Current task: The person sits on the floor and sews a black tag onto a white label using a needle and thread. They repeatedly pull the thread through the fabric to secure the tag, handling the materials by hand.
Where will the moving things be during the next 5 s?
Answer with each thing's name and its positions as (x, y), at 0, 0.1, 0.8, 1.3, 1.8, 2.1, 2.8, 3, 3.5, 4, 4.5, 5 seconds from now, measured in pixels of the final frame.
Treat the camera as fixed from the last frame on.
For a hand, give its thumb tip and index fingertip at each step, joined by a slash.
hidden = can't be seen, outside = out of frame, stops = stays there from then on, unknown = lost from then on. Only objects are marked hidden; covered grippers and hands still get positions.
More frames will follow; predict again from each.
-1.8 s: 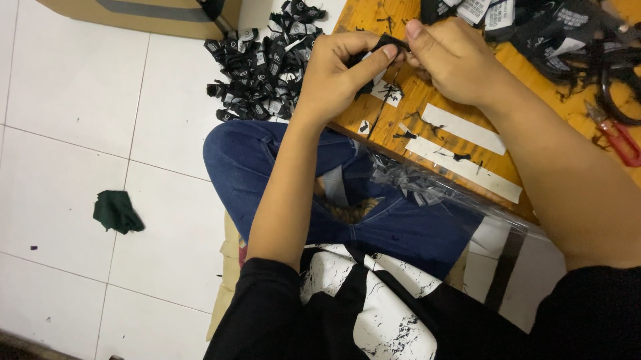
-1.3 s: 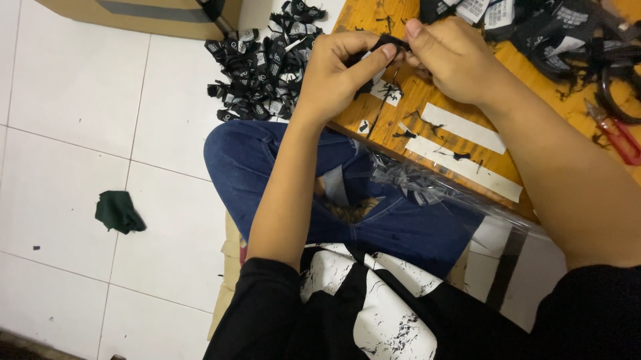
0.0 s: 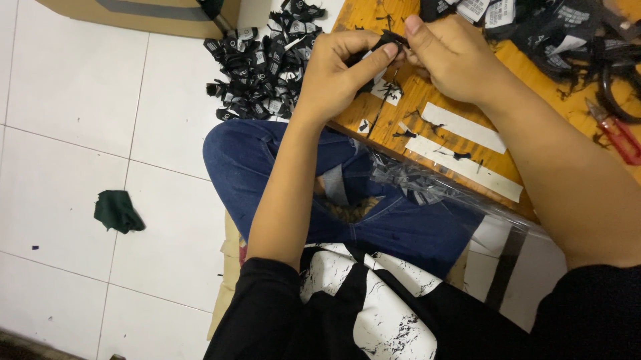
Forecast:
left hand: (393, 54)/(398, 57) (393, 52)/(398, 57) (378, 42)/(389, 48) (383, 46)/(391, 42) (385, 43)/(387, 44) (386, 43)/(388, 48) (386, 44)/(391, 47) (384, 45)/(389, 48) (386, 44)/(388, 49) (387, 46)/(389, 51) (391, 49)/(394, 49) (391, 50)/(393, 54)
right hand: (410, 23)/(425, 74) (412, 23)/(422, 73) (415, 18)/(421, 70) (419, 12)/(420, 68) (410, 20)/(422, 76) stops

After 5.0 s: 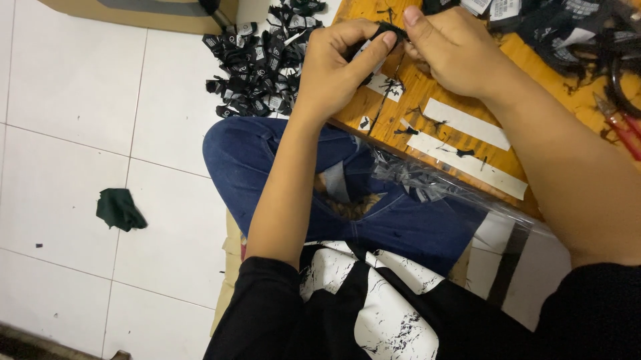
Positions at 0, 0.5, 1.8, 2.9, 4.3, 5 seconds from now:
black and white fabric label bundle: (369, 43) (376, 37) (375, 43) (381, 50) (367, 37) (367, 37)
black thread snips: (405, 35) (425, 8) (445, 16) (461, 23) (418, 28) (410, 30)
left hand: (390, 41)/(393, 46) (389, 40)/(396, 34) (383, 38)/(390, 11) (386, 29)/(384, 23) (378, 34)/(377, 24) (378, 36)/(377, 24)
right hand: (409, 14)/(427, 70) outside/(436, 45) (409, 35)/(404, 31) (420, 46)/(416, 39) outside/(418, 63) (417, 5)/(432, 61)

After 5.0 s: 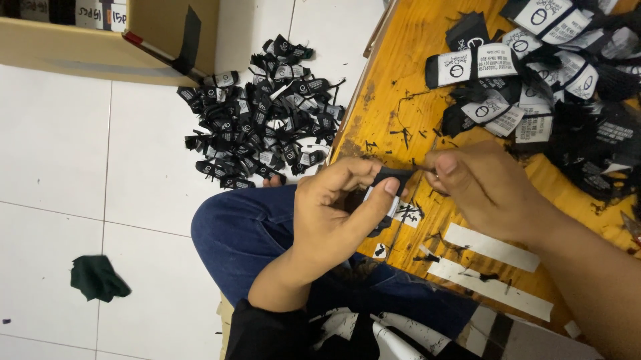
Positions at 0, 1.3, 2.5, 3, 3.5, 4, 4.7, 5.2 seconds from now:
black thread snips: (429, 170) (463, 166) (466, 161) (494, 134) (431, 174) (422, 180) stops
left hand: (392, 190)/(390, 174) (407, 196)/(397, 182) (404, 192)/(399, 176) (399, 191)/(394, 175) stops
right hand: (441, 159)/(451, 202) (417, 182)/(417, 180) (419, 182)/(418, 173) (452, 147)/(441, 143) (449, 150)/(441, 200) (430, 155)/(436, 202) stops

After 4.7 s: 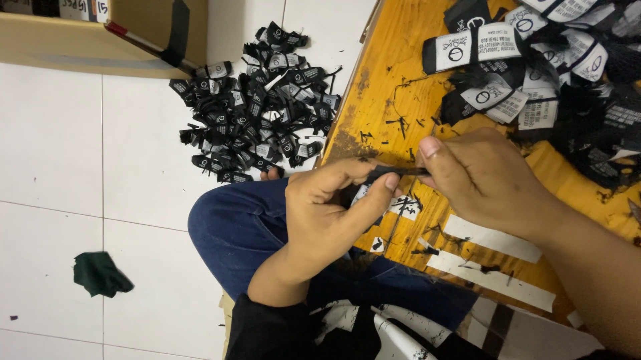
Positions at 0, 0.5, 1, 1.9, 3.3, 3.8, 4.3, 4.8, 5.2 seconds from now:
black and white fabric label bundle: (367, 187) (367, 187) (367, 187) (366, 188) (380, 186) (386, 179) stops
black thread snips: (420, 171) (419, 171) (419, 171) (419, 172) (469, 162) (472, 180) (477, 153) (477, 156) (476, 162)
left hand: (392, 186)/(390, 174) (392, 186)/(390, 177) (392, 186)/(390, 177) (394, 187)/(391, 176) (400, 190)/(400, 153) (413, 209)/(387, 132) (403, 182)/(386, 146) (401, 183)/(394, 167) (403, 185)/(382, 163)
right hand: (428, 144)/(439, 195) (432, 143)/(440, 192) (429, 142)/(443, 192) (429, 144)/(448, 193) (415, 187)/(417, 176) (415, 195)/(417, 189) (416, 185)/(424, 162) (418, 177)/(427, 169) (419, 181)/(426, 172)

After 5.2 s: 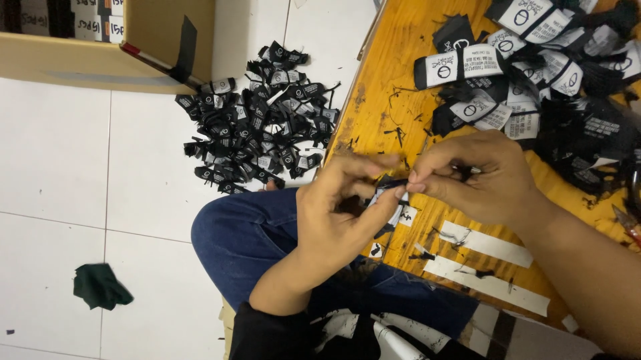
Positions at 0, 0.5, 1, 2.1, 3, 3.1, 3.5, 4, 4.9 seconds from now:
black and white fabric label bundle: (382, 192) (383, 194) (383, 192) (375, 200) (376, 202) (376, 202) (369, 195) (362, 191) (361, 194)
black thread snips: (464, 172) (462, 174) (462, 171) (465, 172) (461, 177) (461, 177) (476, 132) (411, 178) (408, 181)
left hand: (398, 193)/(378, 172) (399, 195)/(389, 176) (397, 196)/(386, 188) (395, 207)/(390, 202) (391, 204)/(388, 191) (392, 205)/(387, 189) (391, 200)/(377, 182) (387, 192)/(377, 179) (385, 193)/(379, 182)
right hand: (412, 191)/(419, 182) (413, 193)/(418, 186) (411, 204)/(406, 166) (419, 192)/(419, 184) (419, 195)/(418, 190) (421, 194)/(419, 189) (466, 135)/(444, 156) (425, 173)/(428, 206) (419, 177)/(440, 208)

